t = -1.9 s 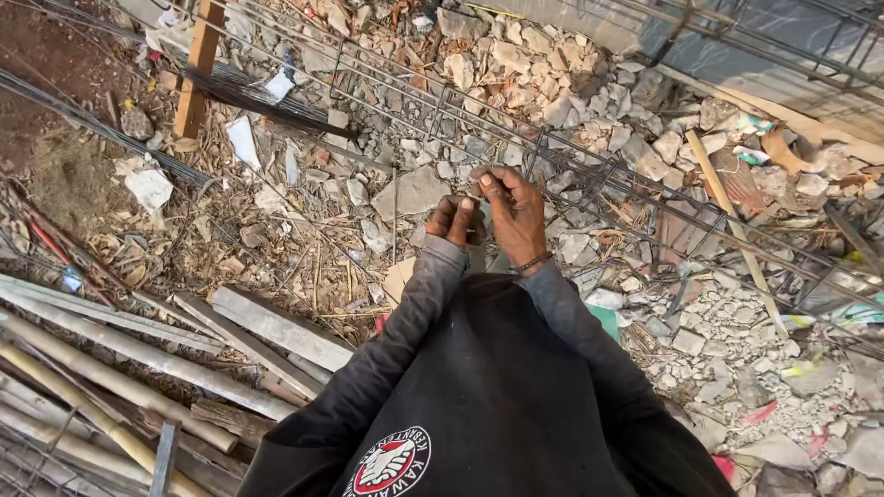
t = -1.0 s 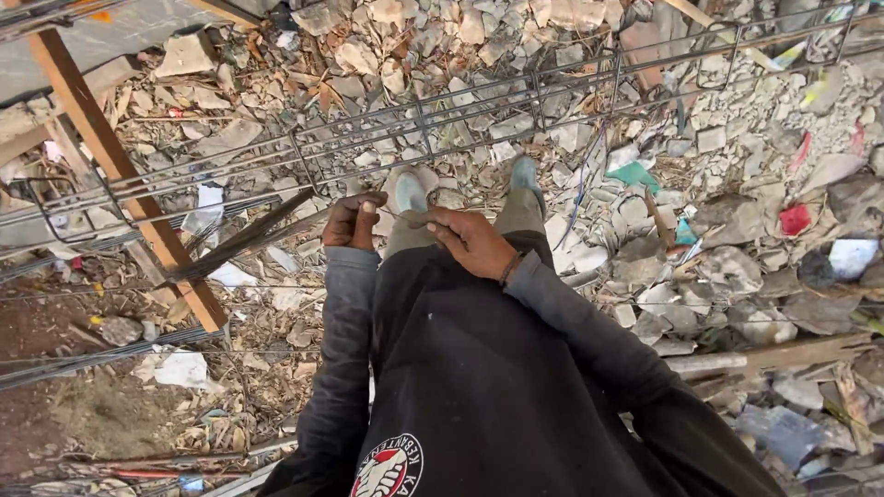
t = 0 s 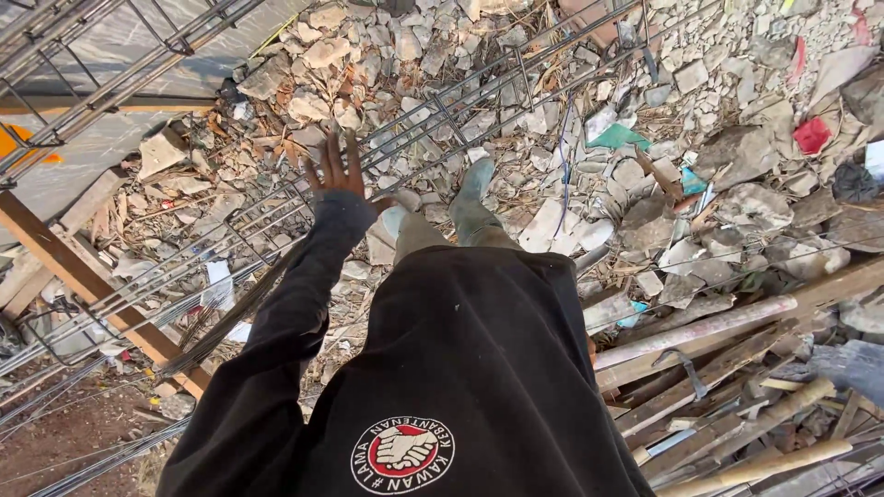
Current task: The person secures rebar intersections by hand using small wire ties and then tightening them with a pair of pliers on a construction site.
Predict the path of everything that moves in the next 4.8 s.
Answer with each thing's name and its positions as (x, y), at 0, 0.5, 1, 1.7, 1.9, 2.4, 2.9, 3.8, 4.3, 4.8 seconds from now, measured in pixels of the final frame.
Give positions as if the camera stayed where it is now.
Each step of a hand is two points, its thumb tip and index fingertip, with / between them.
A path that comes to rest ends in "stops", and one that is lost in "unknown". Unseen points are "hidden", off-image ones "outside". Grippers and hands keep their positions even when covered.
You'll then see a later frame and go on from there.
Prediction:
thin wire tie: (593, 233) (605, 216) (530, 206) (453, 180) (438, 157) (442, 168) (443, 173) (443, 170) (446, 155) (439, 165)
left hand: (396, 205)/(347, 134) (429, 176)/(393, 101) (432, 179)/(419, 157) (450, 155)/(420, 144) (442, 159)/(430, 155) (442, 166)/(437, 165) (447, 168)/(441, 168) (443, 162)/(437, 165) (445, 169)/(441, 170) (440, 148)/(432, 161)
right hand: (576, 306)/(571, 303) (629, 211)/(619, 206) (543, 209)/(536, 201) (460, 188)/(456, 190) (443, 162)/(437, 164) (446, 171)/(444, 173) (453, 183)/(449, 178) (442, 172)/(446, 179) (449, 156)/(449, 138) (445, 174)/(444, 170)

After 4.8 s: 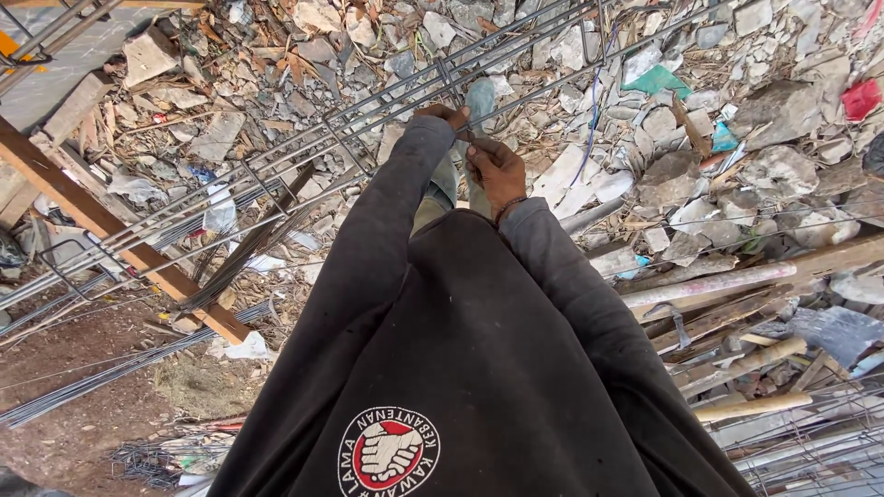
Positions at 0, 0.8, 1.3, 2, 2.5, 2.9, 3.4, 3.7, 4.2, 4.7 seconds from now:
long-handled metal pliers: hidden hidden hidden hidden hidden hidden hidden hidden (592, 123) (503, 166)
thin wire tie: (466, 134) (469, 135) (475, 125) (462, 123) (475, 128) (475, 114) (484, 139) (478, 112) (471, 122) (481, 106)
left hand: (468, 111)/(458, 124) (469, 111)/(466, 121) (472, 117)/(465, 129) (457, 116)/(457, 128) (474, 108)/(466, 121) (474, 106)/(468, 115) (478, 121)/(478, 133) (476, 103)/(475, 116) (469, 105)/(468, 116) (476, 87)/(472, 100)
right hand: (472, 150)/(472, 143) (482, 148)/(481, 139) (482, 113)/(475, 109) (478, 116)/(477, 107) (483, 147)/(494, 139) (494, 167)/(485, 172) unknown

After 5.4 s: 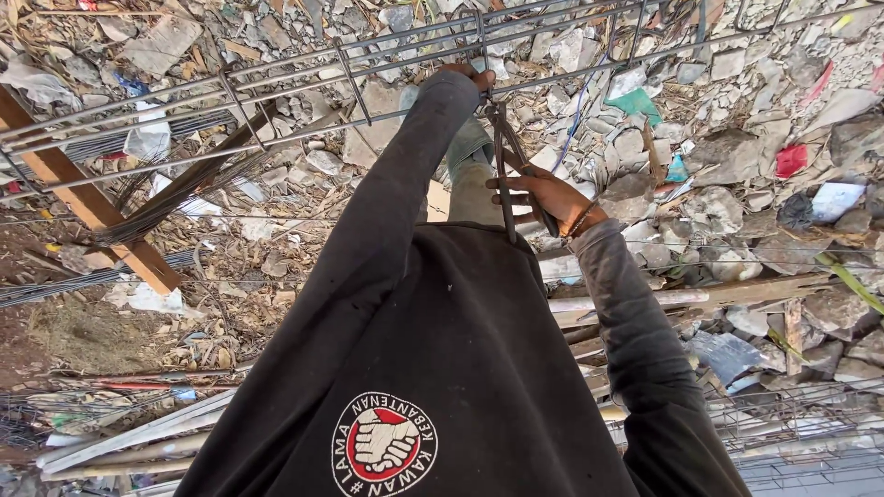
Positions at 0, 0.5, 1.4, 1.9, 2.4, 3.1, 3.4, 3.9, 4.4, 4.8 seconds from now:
long-handled metal pliers: (511, 163) (506, 145) (509, 160) (544, 134) (519, 170) (521, 143) (515, 151) (502, 161) (515, 161) (522, 162)
thin wire tie: (490, 94) (488, 93) (489, 94) (501, 97) (505, 106) (507, 85) (492, 83) (489, 92) (502, 85) hidden
left hand: (494, 74)/(477, 81) (489, 72)/(473, 81) (493, 72)/(479, 84) (500, 82)/(487, 90) (501, 80)/(491, 80) (530, 121)/(541, 141) (528, 120)/(537, 142) (525, 121)/(533, 139) (537, 147)/(535, 151) (543, 155)/(534, 146)
right hand: (508, 178)/(501, 154) (505, 179)/(510, 151) (501, 186)/(516, 173) (555, 154)/(569, 118) (525, 171)/(515, 192) (527, 181)/(540, 177) (541, 163)/(519, 180) (530, 187)/(514, 197) (545, 192)/(518, 196) (538, 189)/(510, 201)

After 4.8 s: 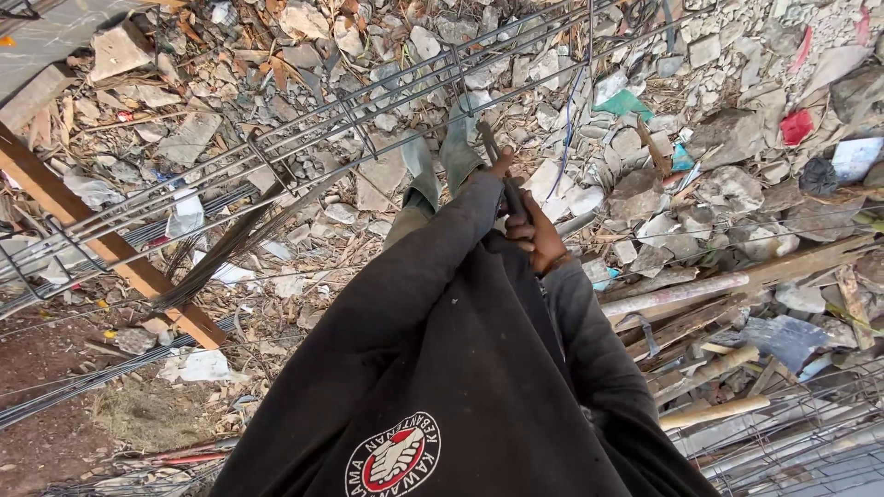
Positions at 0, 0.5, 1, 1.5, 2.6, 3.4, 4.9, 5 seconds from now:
long-handled metal pliers: (504, 177) (585, 213) outside outside stops
thin wire tie: hidden hidden hidden hidden hidden hidden (139, 233) (157, 176)
left hand: (520, 166)/(511, 160) (571, 217)/(576, 164) (329, 205)/(322, 201) (378, 230)/(379, 234) (192, 278)/(187, 269) (180, 235)/(170, 231) (242, 189)/(235, 169) (240, 185)/(238, 169)
right hand: (517, 198)/(493, 214) (570, 211)/(571, 185) outside (337, 133)/(322, 115) (437, 198)/(437, 189) (344, 187)/(345, 178) (165, 210)/(179, 201) (158, 159)/(177, 155)

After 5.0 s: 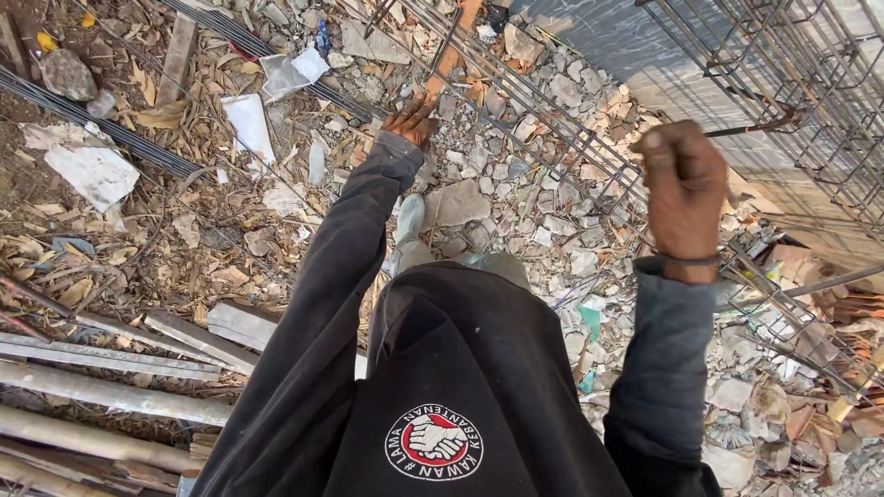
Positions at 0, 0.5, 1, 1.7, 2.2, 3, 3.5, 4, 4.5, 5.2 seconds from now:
thin wire tie: (601, 137) (530, 230) (462, 318) (480, 301) (459, 279) (260, 271) (174, 271) (236, 273) (387, 245) (381, 222)
left hand: (424, 134)/(436, 125) (489, 216)/(483, 181) (431, 205)/(455, 204) (406, 105)/(456, 86) (370, 84)/(412, 96) outside outside outside/(24, 99) (378, 241)/(377, 208) (348, 180)/(358, 179)
right hand: (645, 144)/(641, 151) (685, 256)/(671, 255) (467, 369)/(472, 365) (483, 373)/(481, 359) (482, 386)/(485, 390) (404, 324)/(405, 328) (351, 318)/(343, 302) (350, 325)/(335, 306) (392, 273)/(390, 262) (413, 289)/(408, 282)

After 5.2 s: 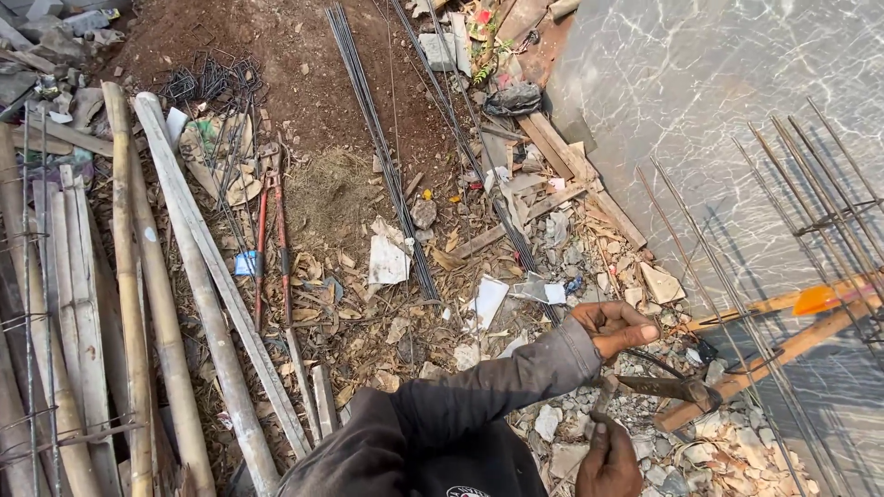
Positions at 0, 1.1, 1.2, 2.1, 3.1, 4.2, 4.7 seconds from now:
thin wire tie: (622, 367) (588, 335) (586, 330) (608, 302) (563, 343) outside outside
left hand: (644, 329)/(645, 332) (586, 202)/(597, 205) (578, 199)/(593, 201) (561, 169)/(561, 171) (570, 183)/(577, 174) (688, 494)/(688, 480) (732, 495)/(734, 495)
right hand: (595, 433)/(590, 424) (609, 459)/(603, 456) (655, 456)/(646, 448) (653, 486)/(642, 472) (563, 465)/(557, 450) outside outside

